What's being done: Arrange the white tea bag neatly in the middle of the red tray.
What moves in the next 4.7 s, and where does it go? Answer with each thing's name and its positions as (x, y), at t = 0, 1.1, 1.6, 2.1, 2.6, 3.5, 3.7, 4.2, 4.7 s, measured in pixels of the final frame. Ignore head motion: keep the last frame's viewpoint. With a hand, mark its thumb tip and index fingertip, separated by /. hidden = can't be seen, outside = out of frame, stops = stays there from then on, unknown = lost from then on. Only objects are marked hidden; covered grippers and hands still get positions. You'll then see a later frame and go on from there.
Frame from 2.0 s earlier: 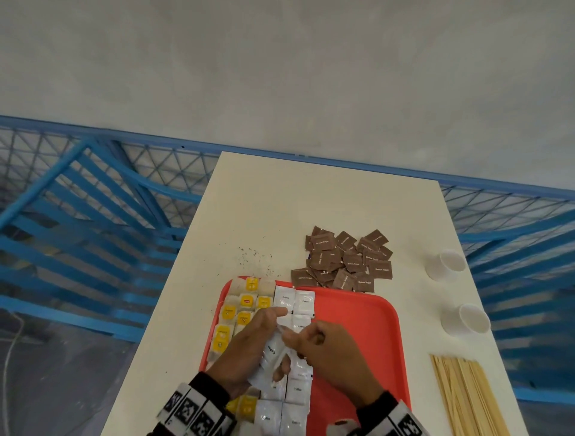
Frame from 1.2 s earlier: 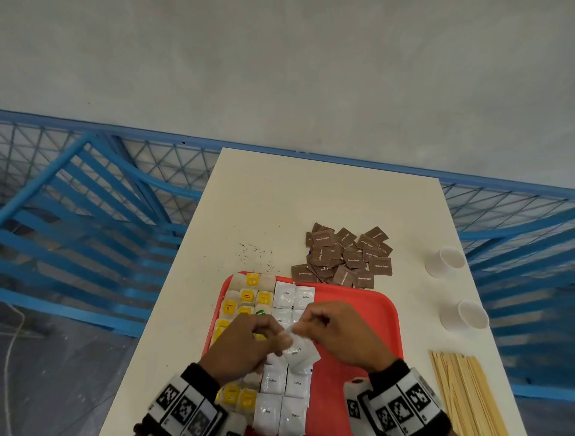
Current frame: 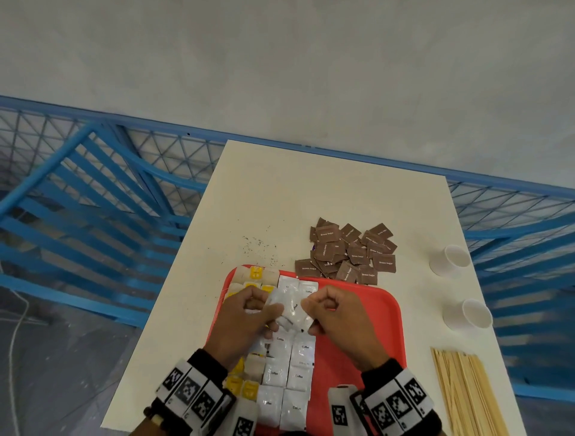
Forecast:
bunch of white tea bags: (277, 306) (244, 333) (244, 332) (251, 330) (246, 349) (236, 385) (243, 378) (278, 365) hidden
white tea bag: (295, 310) (280, 366) (278, 365) (273, 366) stops
white tea bag: hidden hidden hidden (260, 328) (303, 325) (301, 346) (301, 346) (300, 343) (300, 339)
white tea bag: hidden hidden hidden hidden hidden hidden hidden (278, 364) (291, 341)
left hand: (283, 307)/(270, 306) (243, 330)/(234, 330) (244, 330)/(236, 330) (245, 322)/(241, 327) (296, 332)/(283, 341) (248, 326)/(261, 348) (246, 314)/(267, 331) (289, 318)/(293, 327) (288, 339)/(279, 332)
right hand: (303, 302)/(307, 307) (286, 367)/(297, 356) (272, 362)/(274, 344) (287, 339)/(290, 348) (306, 310)/(305, 310) (306, 364)/(305, 364) (298, 347)/(307, 352) (283, 346)/(290, 347) (300, 320)/(298, 323)

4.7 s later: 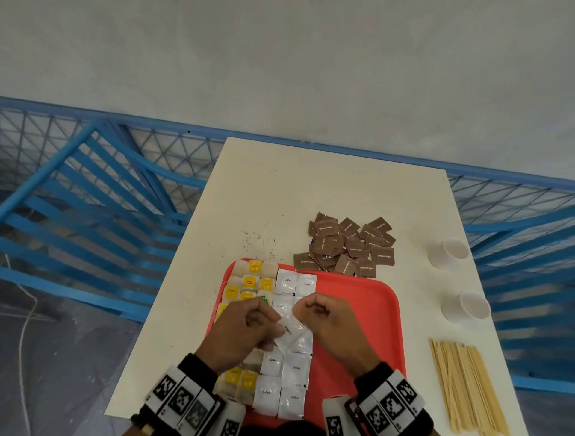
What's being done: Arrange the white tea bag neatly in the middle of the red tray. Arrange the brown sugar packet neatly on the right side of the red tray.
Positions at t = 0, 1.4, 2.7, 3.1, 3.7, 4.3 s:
white tea bag: (288, 331) (271, 400) (262, 387) stops
bunch of brown sugar packets: hidden hidden hidden (315, 262) (295, 238) (303, 245)
left hand: (284, 328)/(276, 321) (244, 366)/(239, 368) (312, 261)/(302, 247) (312, 266)/(303, 265) (295, 242)/(287, 244) (303, 247)/(301, 248)
right hand: (295, 310)/(293, 313) (277, 387)/(278, 387) (346, 264)/(343, 254) (346, 247)/(355, 248) (322, 243)/(326, 236) (357, 238)/(370, 236)

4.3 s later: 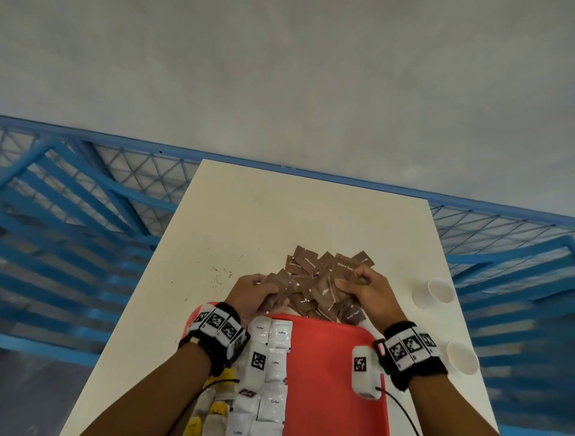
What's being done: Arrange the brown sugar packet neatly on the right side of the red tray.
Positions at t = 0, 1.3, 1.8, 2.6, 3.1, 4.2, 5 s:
bunch of brown sugar packets: (277, 289) (284, 391) (282, 408) (255, 402) (232, 406) (267, 396) (244, 404)
brown sugar packet: hidden (294, 352) (324, 362) (295, 393) (307, 336) (307, 345) (307, 345)
brown sugar packet: hidden hidden hidden hidden hidden (293, 394) (332, 339)
left hand: (277, 292)/(275, 292) (302, 390)/(305, 372) (304, 397)/(298, 381) (272, 396)/(276, 376) (245, 400)/(248, 384) (283, 377)/(285, 372) (256, 381)/(255, 380)
right hand: (337, 284)/(351, 283) (331, 378)/(321, 401) (342, 369)/(339, 380) (309, 404)/(310, 411) (315, 342)/(317, 351) (307, 390)/(305, 402) (340, 340)/(340, 350)

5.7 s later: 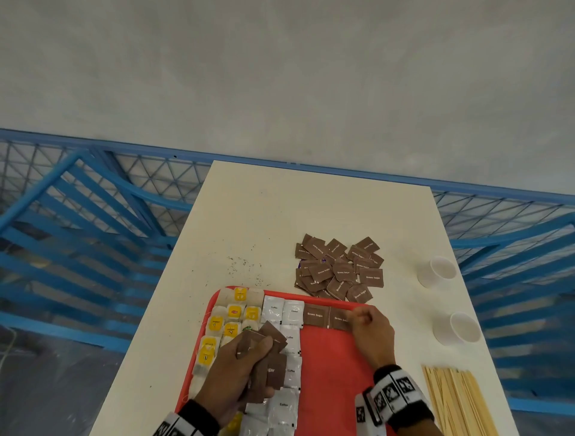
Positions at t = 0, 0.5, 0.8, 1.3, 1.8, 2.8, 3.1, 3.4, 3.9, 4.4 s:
bunch of brown sugar packets: (264, 361) (287, 375) (285, 372) (285, 385) (262, 396) (264, 385) (274, 361) (280, 357) (278, 370) (266, 381)
brown sugar packet: hidden (321, 353) (320, 354) (317, 356) (316, 339) stops
brown sugar packet: hidden hidden hidden hidden hidden hidden (291, 366) (315, 352) (319, 372) (340, 341)
left hand: (273, 340)/(274, 340) (305, 356)/(309, 349) (305, 356)/(302, 357) (308, 372)/(305, 377) (282, 380)/(275, 388) (279, 363)/(277, 369) (288, 337)/(286, 345) (302, 339)/(300, 342) (302, 361)/(296, 368) (290, 376)/(285, 385)
right hand: (349, 312)/(351, 315) (330, 335)/(328, 347) (325, 346)/(321, 351) (324, 357)/(324, 359) (322, 343)/(326, 350) (342, 324)/(353, 324) (285, 374)/(297, 381) (327, 347)/(332, 355) (328, 372)/(328, 375) (347, 342)/(351, 348)

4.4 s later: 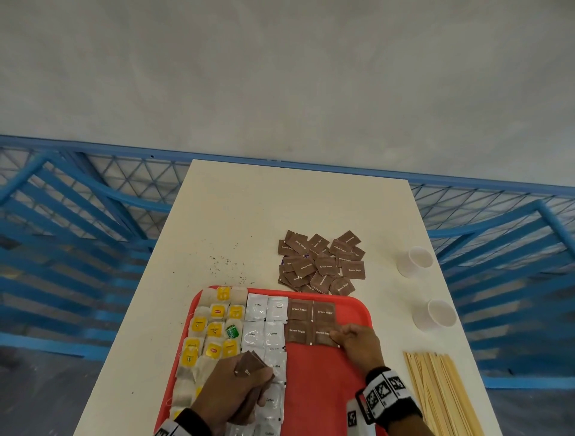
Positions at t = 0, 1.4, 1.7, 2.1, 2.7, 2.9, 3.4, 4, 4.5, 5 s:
bunch of brown sugar packets: (250, 378) (263, 340) (258, 356) (256, 370) (238, 372) (240, 371) (264, 355) (272, 360) (253, 373) (263, 368)
brown sugar packet: hidden (287, 354) (289, 357) (300, 364) (299, 355) stops
brown sugar packet: hidden hidden hidden hidden hidden hidden (268, 358) (298, 370) (328, 359) (327, 358)
left hand: (273, 371)/(269, 380) (283, 339)/(279, 336) (280, 359)/(276, 359) (276, 381)/(267, 376) (258, 381)/(251, 372) (259, 379)/(254, 371) (265, 335)/(279, 334) (289, 353)/(291, 360) (264, 356)/(270, 372) (266, 380)/(277, 362)
right hand: (331, 335)/(334, 340) (293, 353)/(301, 367) (286, 379)/(291, 369) (307, 367)/(308, 375) (305, 357)/(314, 362) (305, 349)/(323, 366) (280, 357)/(294, 365) (304, 373)/(304, 375) (337, 358)/(338, 366) (335, 348)/(346, 360)

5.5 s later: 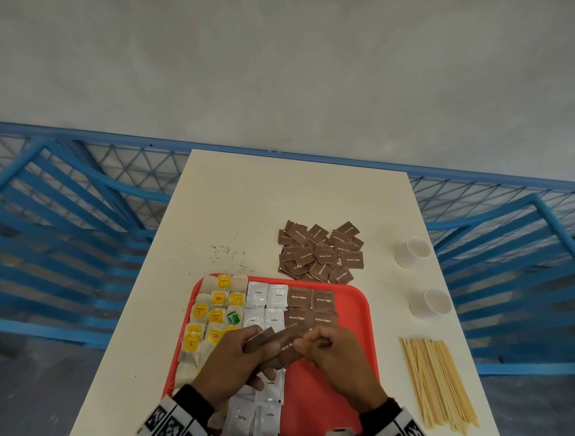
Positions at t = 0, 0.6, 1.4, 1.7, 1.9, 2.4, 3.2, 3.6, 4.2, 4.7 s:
bunch of brown sugar packets: (261, 346) (262, 364) (243, 364) (249, 363) (270, 362) hidden hidden hidden hidden hidden
brown sugar packet: (289, 345) (297, 351) (300, 369) stops
brown sugar packet: hidden hidden (244, 364) (251, 363) (273, 363) (312, 382) (330, 371) stops
left hand: (281, 344)/(277, 346) (271, 348)/(271, 368) (246, 361)/(253, 358) (250, 377)/(259, 352) (270, 367)/(275, 359) (297, 369)/(293, 378) (299, 370)/(305, 357) (301, 369)/(305, 357) (300, 324)/(288, 330) (285, 265)/(275, 271)
right hand: (294, 344)/(300, 351) (306, 349)/(307, 354) (309, 374)/(312, 386) (304, 357)/(321, 373) (279, 364)/(283, 366) (317, 369)/(317, 372) (331, 373)/(340, 379) (329, 371)/(340, 379) (335, 320)/(340, 332) (322, 257)/(325, 245)

